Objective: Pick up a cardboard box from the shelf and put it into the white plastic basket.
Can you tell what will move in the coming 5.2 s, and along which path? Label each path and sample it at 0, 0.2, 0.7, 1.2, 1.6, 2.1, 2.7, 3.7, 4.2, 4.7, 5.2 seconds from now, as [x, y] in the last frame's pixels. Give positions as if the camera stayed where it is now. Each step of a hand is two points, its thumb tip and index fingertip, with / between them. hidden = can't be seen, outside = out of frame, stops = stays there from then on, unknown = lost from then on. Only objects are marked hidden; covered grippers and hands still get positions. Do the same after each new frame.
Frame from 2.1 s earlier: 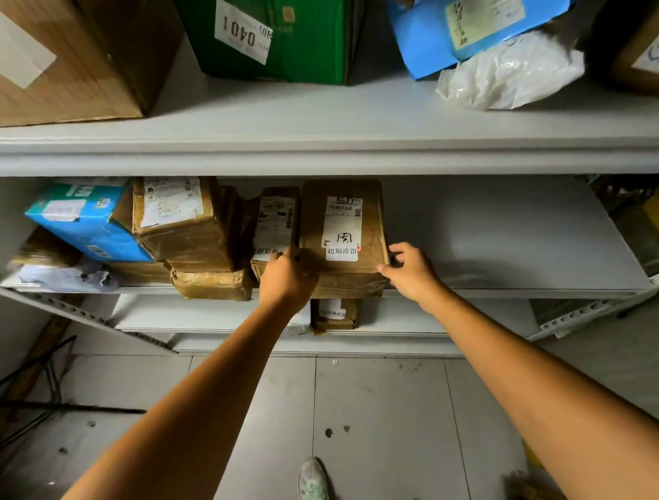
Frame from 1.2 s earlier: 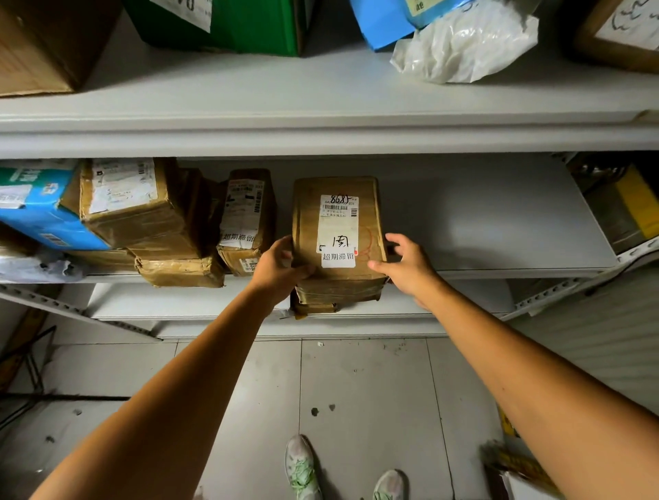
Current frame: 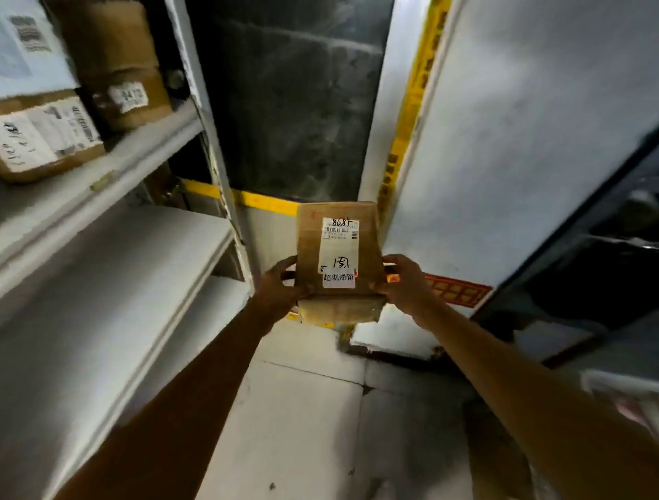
large cardboard box with handwritten label: [339, 258] [425, 273] [633, 347] outside outside outside outside outside hidden hidden hidden
left hand: [313, 290]/[301, 260] [391, 298]/[380, 266] [582, 355]/[556, 312] outside outside outside outside outside [535, 253]/[528, 242] [305, 298]/[294, 281] [98, 494]/[78, 471]
right hand: [369, 288]/[378, 263] [450, 307]/[462, 285] [634, 395]/[656, 380] outside outside outside outside outside [601, 284]/[600, 279] [398, 274]/[392, 259] [209, 395]/[200, 365]

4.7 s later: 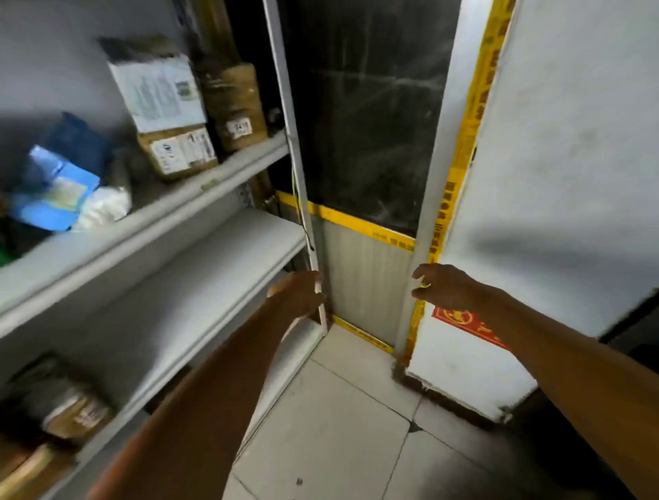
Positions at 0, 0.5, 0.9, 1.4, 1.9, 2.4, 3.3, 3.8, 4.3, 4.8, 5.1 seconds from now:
narrow cardboard box with white label: [64, 404] [64, 404] [64, 404] [64, 404] [64, 404] [65, 395] [89, 399] [97, 398] [136, 383] [263, 299] [337, 263]
left hand: [323, 294]/[321, 280] [150, 385]/[145, 368] [23, 498]/[10, 490] outside [46, 440]/[33, 435] [71, 433]/[50, 428] [101, 416]/[67, 416] [112, 420]/[79, 414] [142, 416]/[115, 398] [263, 335]/[249, 307] [334, 293]/[325, 267]
right hand: [411, 291]/[413, 277] [230, 346]/[233, 325] [141, 379]/[136, 363] [95, 410]/[93, 397] [81, 394]/[86, 384] [95, 393]/[94, 379] [108, 397]/[96, 379] [122, 399]/[108, 378] [157, 394]/[148, 366] [276, 317]/[276, 290] [348, 281]/[351, 260]

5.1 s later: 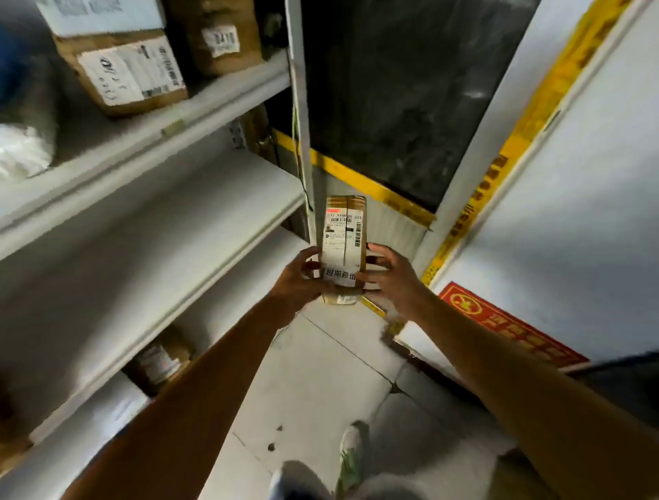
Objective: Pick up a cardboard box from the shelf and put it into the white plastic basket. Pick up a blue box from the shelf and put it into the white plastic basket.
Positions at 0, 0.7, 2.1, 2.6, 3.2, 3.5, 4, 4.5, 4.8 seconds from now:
narrow cardboard box with white label: [343, 247] [476, 326] outside outside outside outside outside outside outside
left hand: [335, 290]/[327, 253] [440, 352]/[457, 312] outside outside outside outside outside outside outside
right hand: [354, 278]/[361, 248] [463, 363]/[493, 342] outside outside outside outside outside outside outside

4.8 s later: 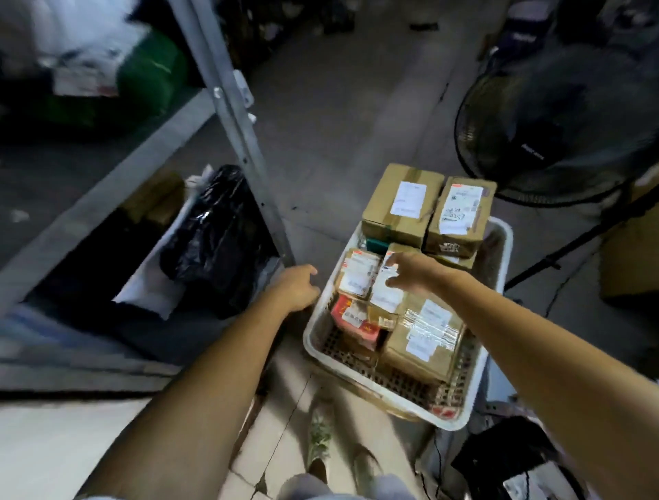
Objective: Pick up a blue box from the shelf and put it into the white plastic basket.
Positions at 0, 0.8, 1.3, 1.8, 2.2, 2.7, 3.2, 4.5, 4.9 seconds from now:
left hand: [320, 288]/[315, 271] outside unknown
right hand: [387, 282]/[387, 264] outside/[119, 490] outside unknown

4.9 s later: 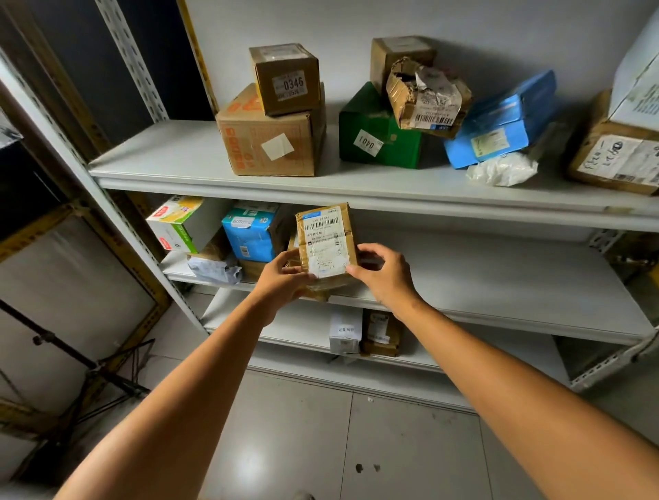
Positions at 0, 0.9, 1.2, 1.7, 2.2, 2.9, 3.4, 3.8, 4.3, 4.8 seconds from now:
taped cube-shaped cardboard box: [326, 244] [331, 234] [296, 227] [223, 210] [171, 175] [151, 129] [166, 135] stops
left hand: [315, 279]/[307, 254] [318, 258]/[305, 233] [281, 255]/[272, 232] [211, 235]/[198, 218] [152, 200]/[141, 181] [130, 138]/[124, 127] [144, 140]/[140, 131] [144, 145]/[141, 136] [151, 216]/[150, 202] [224, 287]/[223, 273]
right hand: [348, 266]/[357, 247] [351, 254]/[359, 239] [314, 239]/[323, 226] [240, 219]/[248, 205] [188, 183]/[198, 170] [158, 132]/[169, 122] [171, 134]/[180, 128] [173, 140]/[186, 137] [191, 205]/[202, 196] [283, 269]/[290, 261]

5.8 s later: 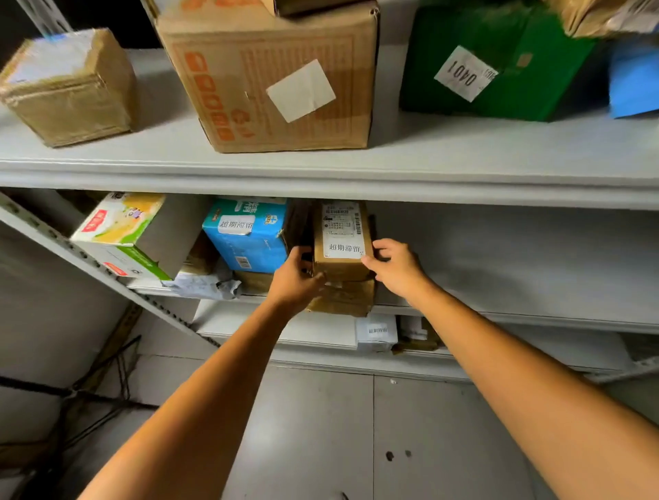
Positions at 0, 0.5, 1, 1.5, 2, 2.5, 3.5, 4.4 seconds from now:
small flat cardboard box with white label: [342, 237] [365, 260] [495, 283] outside hidden hidden hidden hidden
left hand: [327, 275]/[313, 252] [353, 291]/[332, 276] [459, 316]/[429, 281] outside outside unknown
right hand: [361, 259]/[371, 243] [386, 286]/[395, 259] [501, 311]/[516, 278] outside outside unknown

